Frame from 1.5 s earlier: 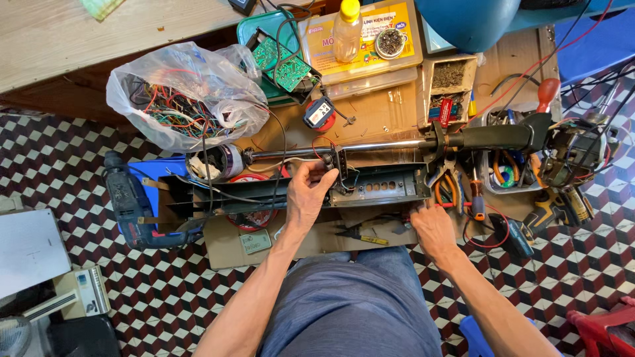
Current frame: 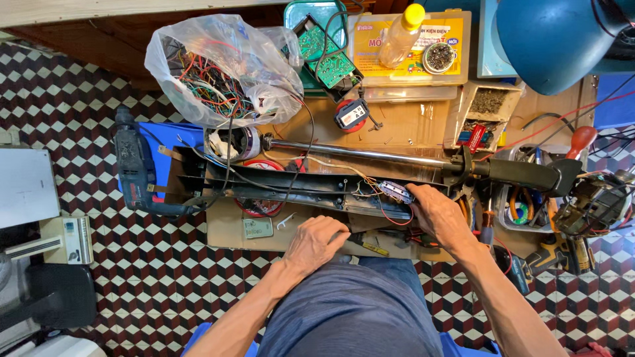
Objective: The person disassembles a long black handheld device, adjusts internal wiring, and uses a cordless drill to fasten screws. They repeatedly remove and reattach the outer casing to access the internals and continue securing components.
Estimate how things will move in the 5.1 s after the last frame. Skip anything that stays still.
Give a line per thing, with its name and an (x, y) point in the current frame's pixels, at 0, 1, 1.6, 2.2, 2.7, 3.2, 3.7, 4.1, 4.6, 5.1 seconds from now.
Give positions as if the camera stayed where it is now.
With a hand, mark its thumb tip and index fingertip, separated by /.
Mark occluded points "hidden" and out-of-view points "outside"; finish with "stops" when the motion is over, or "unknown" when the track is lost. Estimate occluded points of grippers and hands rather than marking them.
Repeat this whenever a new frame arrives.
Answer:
long black plastic housing: (293, 188) (287, 189) (287, 188) (285, 186) (299, 187) (307, 184) (302, 183) (299, 191) (305, 191) (306, 188)
left hand: (347, 236)/(343, 232) (357, 208)/(359, 210) (353, 209)/(359, 213) (353, 206)/(356, 210) (350, 217)/(343, 223) (372, 197)/(374, 182) (349, 177)/(353, 158) (349, 181)/(350, 175) stops
right hand: (412, 207)/(408, 186) (415, 202)/(406, 184) (413, 206)/(406, 187) (412, 203)/(405, 185) (450, 208)/(457, 197) (440, 205)/(445, 201) (440, 206)/(440, 196) (441, 214)/(434, 206) (445, 223)/(441, 220) (448, 221)/(442, 219)

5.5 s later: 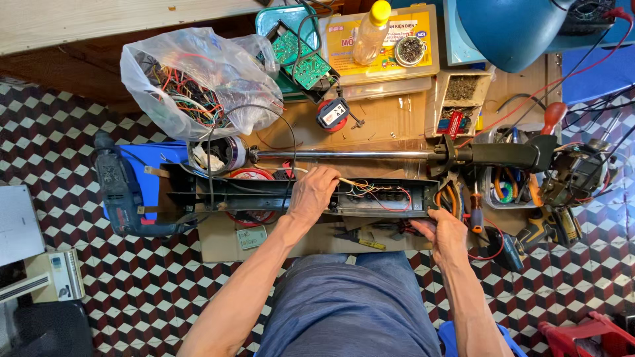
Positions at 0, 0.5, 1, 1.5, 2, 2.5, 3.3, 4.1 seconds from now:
long black plastic housing: (291, 195) (289, 194) (271, 194) (269, 196) (268, 199) (264, 201) (277, 198) (271, 198)
wired push-button switch block: (378, 188) (378, 188) (378, 188) hidden hidden hidden (363, 191) (361, 194)
left hand: (336, 183)/(336, 177) (327, 191)/(325, 175) (312, 196)/(306, 176) (307, 204)/(298, 182) (309, 208)/(300, 188) (317, 208)/(316, 195) (346, 198)/(349, 191) (349, 202)/(351, 191)
right hand: (432, 210)/(428, 210) (433, 211)/(425, 205) (402, 208)/(397, 199) (403, 202)/(408, 192) (404, 200)/(408, 190) (397, 206)/(398, 199) (398, 195)/(389, 192) (393, 197)/(391, 193)

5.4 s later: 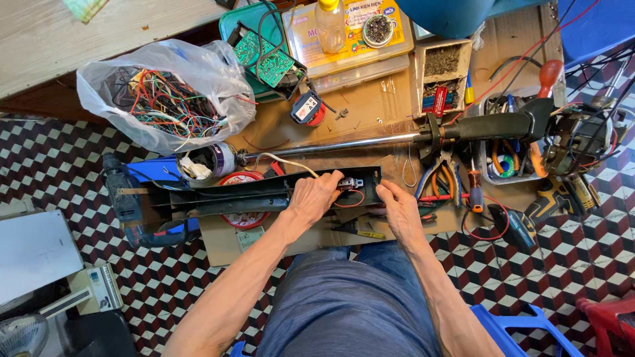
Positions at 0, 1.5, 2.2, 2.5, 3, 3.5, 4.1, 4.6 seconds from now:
long black plastic housing: (265, 196) (246, 213) (245, 210) (243, 208) (234, 209) (247, 201) (251, 199) (254, 203)
wired push-button switch block: (347, 183) (352, 195) (345, 199) (344, 201) (338, 201) (338, 179) stops
left hand: (337, 193)/(335, 179) (323, 210)/(323, 207) (329, 207)/(321, 209) (329, 207)/(323, 210) (310, 211)/(309, 208) (313, 209)/(304, 206) (316, 210)/(307, 206) (318, 211)/(311, 206)
right hand: (379, 186)/(376, 180) (385, 198)/(390, 187) (351, 210)/(345, 192) (355, 209)/(347, 195) (352, 208)/(346, 193) (382, 144)/(382, 134) (393, 134)/(396, 130) (381, 141)/(387, 138)

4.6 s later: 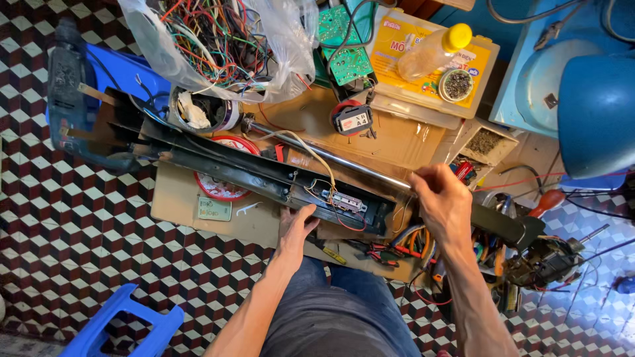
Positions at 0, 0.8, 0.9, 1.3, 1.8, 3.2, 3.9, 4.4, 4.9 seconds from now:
long black plastic housing: (253, 174) (258, 160) stops
yellow and black cordless drill: (492, 292) (492, 292) (492, 292) (492, 285) (495, 299) (443, 339) (431, 330) (469, 334) (452, 338)
small screw: hidden hidden hidden hidden hidden (359, 212) (366, 204) (412, 193) (389, 207)
left hand: (312, 208)/(303, 196) (394, 248)/(396, 237) (398, 250)/(400, 239) (370, 236)/(373, 227) (357, 220)/(363, 216) (350, 198)/(357, 207) (361, 195)/(371, 201) (323, 203)/(335, 199) (295, 212)/(295, 208)
right hand: (415, 179)/(420, 177) (403, 247)/(394, 245) (407, 253)/(393, 247) (487, 285)/(485, 291) (478, 283)/(477, 285) (406, 340)/(415, 327) (397, 327)/(406, 305) (427, 325)/(437, 303) (408, 341)/(412, 322)

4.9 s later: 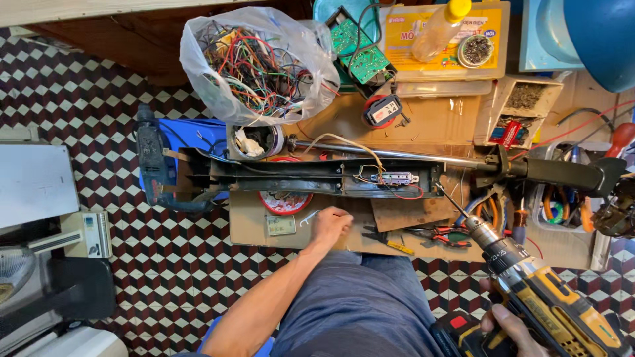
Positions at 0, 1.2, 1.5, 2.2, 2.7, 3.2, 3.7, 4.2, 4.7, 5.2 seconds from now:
long black plastic housing: (308, 178) (298, 180) (308, 170) (306, 167) (304, 164) (299, 165) stops
yellow and black cordless drill: (541, 296) (535, 294) (548, 279) (503, 223) (493, 208) (487, 203) (481, 199) (462, 166) (452, 153) (452, 152)
small screw: (439, 186) (438, 182) (444, 175) hidden hidden hidden hidden hidden hidden hidden
left hand: (349, 217)/(348, 214) (384, 215)/(384, 185) (395, 200)/(403, 170) (391, 191)/(405, 171) (386, 191)/(402, 168) (381, 193)/(401, 169) (382, 194)/(401, 169) (386, 190)/(400, 170) stops
right hand: (495, 308)/(494, 290) (493, 301)/(499, 277) (500, 282)/(519, 250) (472, 246)/(476, 237) (465, 234)/(471, 225) (459, 230)/(463, 224) (459, 226)/(463, 225) (445, 198)/(458, 195) (438, 185)/(448, 172) (439, 184)/(460, 185)

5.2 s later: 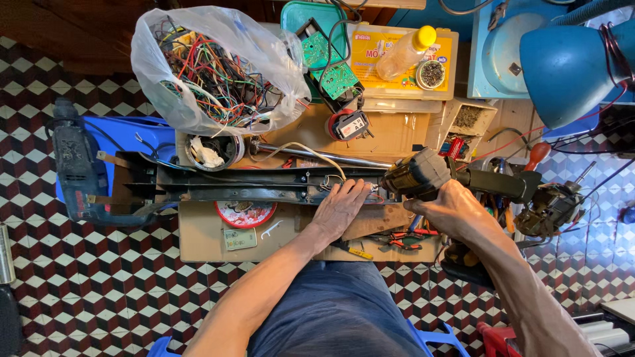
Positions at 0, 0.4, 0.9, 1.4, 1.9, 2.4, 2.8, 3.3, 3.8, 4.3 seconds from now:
yellow and black cordless drill: (420, 177) (417, 173) (432, 185) (478, 253) (438, 290) (438, 299) (434, 295) (431, 318) (425, 319) (389, 270)
wired push-button switch block: (367, 186) (367, 187) (367, 188) (355, 194) stops
small screw: hidden hidden hidden hidden hidden hidden (321, 232) (324, 228) (326, 226) (342, 199)
left hand: (353, 203)/(366, 184) (352, 205)/(366, 183) (349, 204)/(369, 182) (289, 236)/(289, 225) (287, 218)/(285, 218) (285, 208)/(284, 209) (309, 237)/(315, 228) (313, 228)/(321, 220) (315, 219)/(325, 216) (335, 201)/(342, 199)
right hand: (406, 203)/(422, 202) (405, 202)/(419, 194) (433, 206)/(440, 188) (454, 280)/(458, 254) (417, 318)/(425, 290) (415, 324)/(425, 293) (409, 322)/(420, 289) (397, 334)/(401, 307) (394, 340)/(398, 321) (368, 294)/(379, 277)

